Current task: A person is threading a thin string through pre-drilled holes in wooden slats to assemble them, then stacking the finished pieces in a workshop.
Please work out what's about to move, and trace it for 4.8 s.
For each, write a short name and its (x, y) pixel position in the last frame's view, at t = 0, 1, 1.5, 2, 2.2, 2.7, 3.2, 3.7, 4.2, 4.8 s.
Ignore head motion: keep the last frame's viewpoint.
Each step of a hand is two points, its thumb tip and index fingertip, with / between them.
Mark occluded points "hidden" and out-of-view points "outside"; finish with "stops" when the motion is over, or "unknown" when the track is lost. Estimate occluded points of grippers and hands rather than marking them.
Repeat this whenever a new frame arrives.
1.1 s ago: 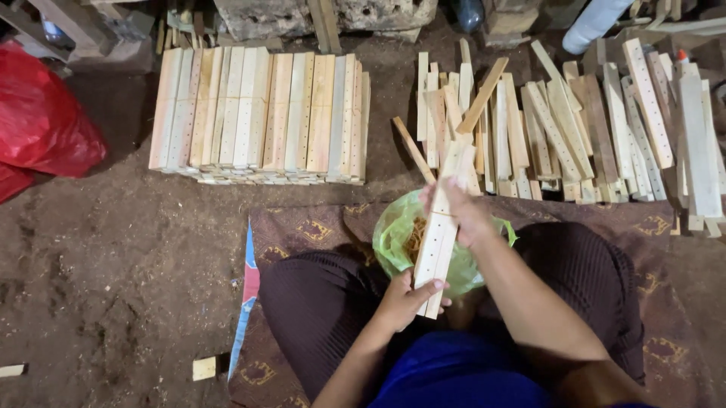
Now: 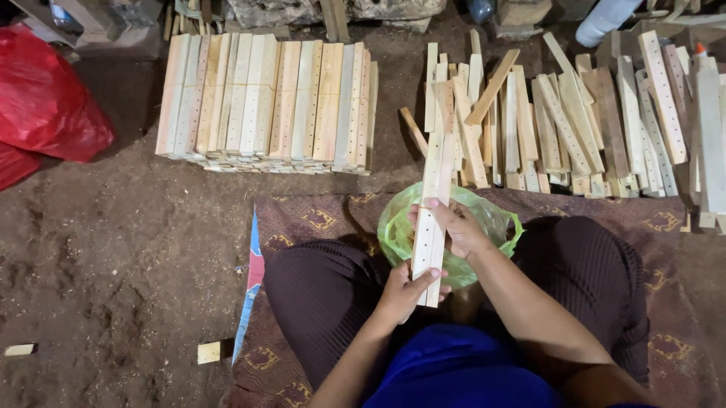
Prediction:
banded bundle of drilled slats: (433, 219) (289, 103) (278, 92) stops
green plastic bag of rubber bands: (445, 238) (445, 238) (445, 238) (445, 238) (445, 238) (408, 212) (407, 210) (411, 195) (408, 196) (412, 207)
brown wooden slat: (492, 86) (492, 86) (492, 86) (492, 86) (492, 86) (492, 86) (492, 86) (490, 67) (498, 74) (531, 70)
thin tan wooden slat: (416, 135) (416, 135) (416, 135) (416, 135) (416, 135) (416, 135) (425, 123) hidden hidden (457, 66)
wide pale wooden slat: (470, 134) (470, 134) (470, 134) (470, 134) (470, 134) (470, 134) (470, 134) (456, 90) (474, 105) (500, 102)
pale drilled wooden slat: hidden hidden hidden hidden hidden (471, 75) (471, 75) (471, 75) (471, 75) (501, 67)
left hand: (439, 269)/(435, 266) (297, 167)/(288, 171) (287, 149)/(274, 160) (330, 171)/(336, 191) (398, 212)/(381, 192) (380, 201)/(362, 183) (373, 209)/(355, 186) (379, 197)/(363, 173) (384, 172)/(358, 173) (376, 211)/(358, 186)
right hand: (435, 197)/(425, 201) (297, 94)/(310, 94) (280, 87)/(291, 75) (365, 116)/(366, 104) (453, 190)/(472, 169) (443, 184)/(447, 183) (440, 178)/(448, 174) (440, 109)/(451, 88) (435, 114)/(439, 101) (510, 112)/(512, 107)

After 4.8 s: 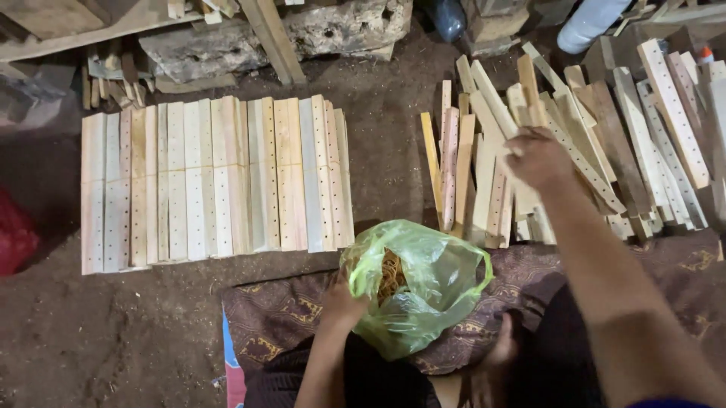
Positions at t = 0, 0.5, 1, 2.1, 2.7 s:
green plastic bag of rubber bands: (413, 288) (411, 286) (412, 285) (437, 211) (413, 208)
brown wooden slat: (531, 100) (542, 115) stops
long cream wooden slat: hidden (581, 181) (588, 205) stops
pinkish wooden slat: (449, 164) (450, 136) (489, 147) (498, 153) (498, 153)
left hand: (372, 300)/(346, 265) (366, 296)/(347, 253) (373, 292)/(341, 261) (393, 214)/(365, 177) (419, 257)/(390, 211)
right hand: (513, 155)/(513, 147) (418, 203)/(414, 178) (499, 203)/(485, 170) (494, 204)/(508, 201) (422, 225)/(420, 185)

